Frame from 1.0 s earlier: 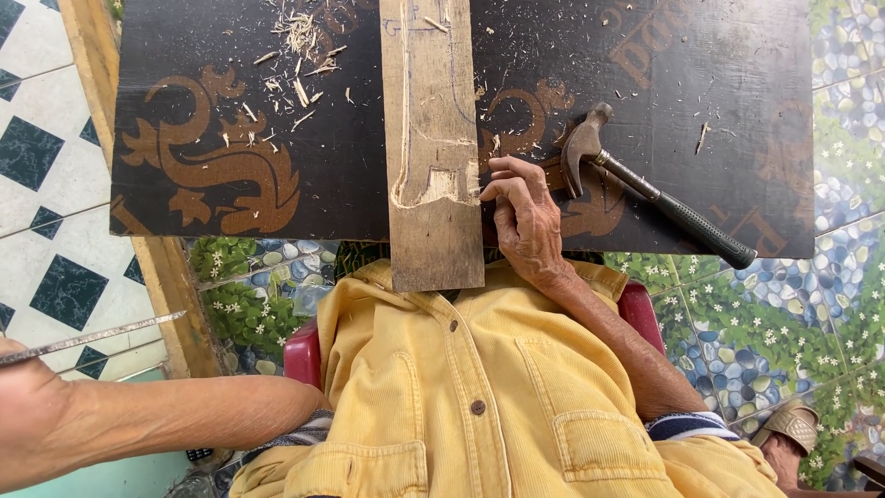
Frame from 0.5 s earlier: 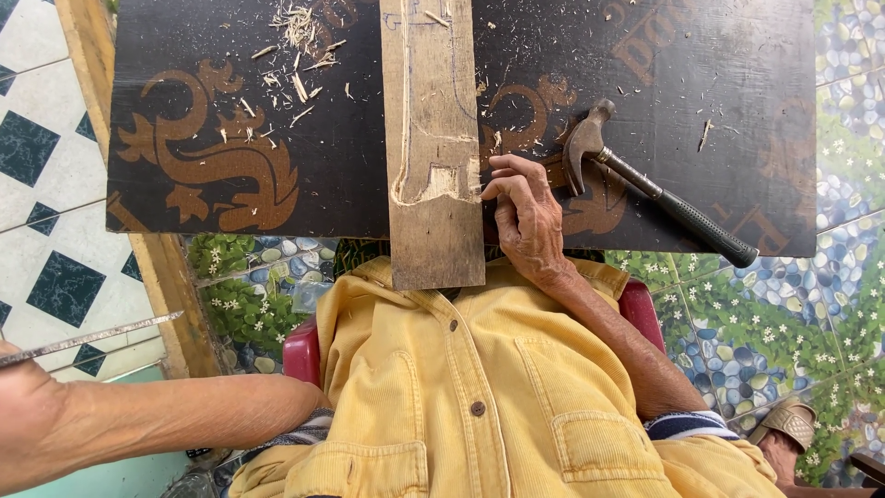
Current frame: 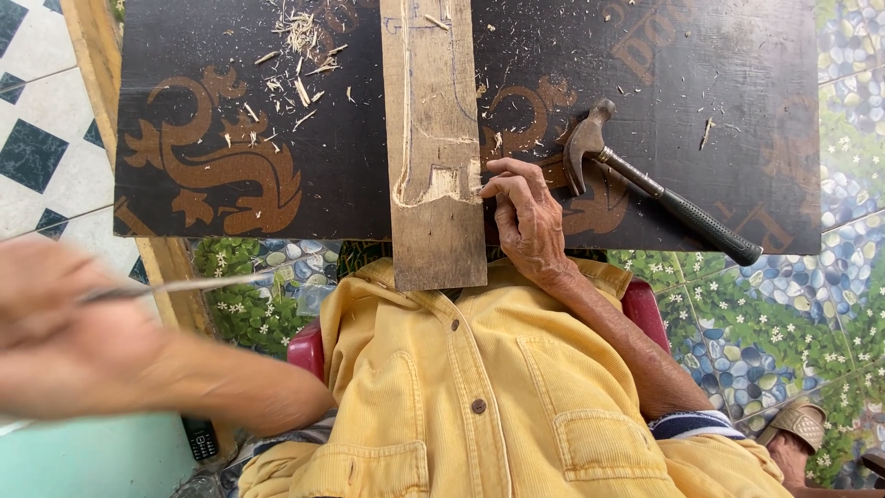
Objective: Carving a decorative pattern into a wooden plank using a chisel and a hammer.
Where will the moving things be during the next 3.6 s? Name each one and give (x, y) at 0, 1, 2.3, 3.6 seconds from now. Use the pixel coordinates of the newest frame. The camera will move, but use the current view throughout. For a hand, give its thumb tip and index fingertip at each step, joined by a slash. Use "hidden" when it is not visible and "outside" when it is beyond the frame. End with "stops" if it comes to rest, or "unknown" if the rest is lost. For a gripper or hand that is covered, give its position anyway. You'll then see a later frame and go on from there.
wooden-handled chisel: (135, 290) (478, 79) (512, 92) (635, 193)
claw hammer with black grip: (650, 187) (650, 187) (650, 187) (778, 252)
left hand: outside/(24, 309) (520, 90)/(509, 75) (555, 109)/(542, 91) (634, 208)/(622, 180)
right hand: (502, 193)/(487, 193) (519, 175)/(504, 167) (523, 173)/(513, 165) (764, 255)/(738, 244)

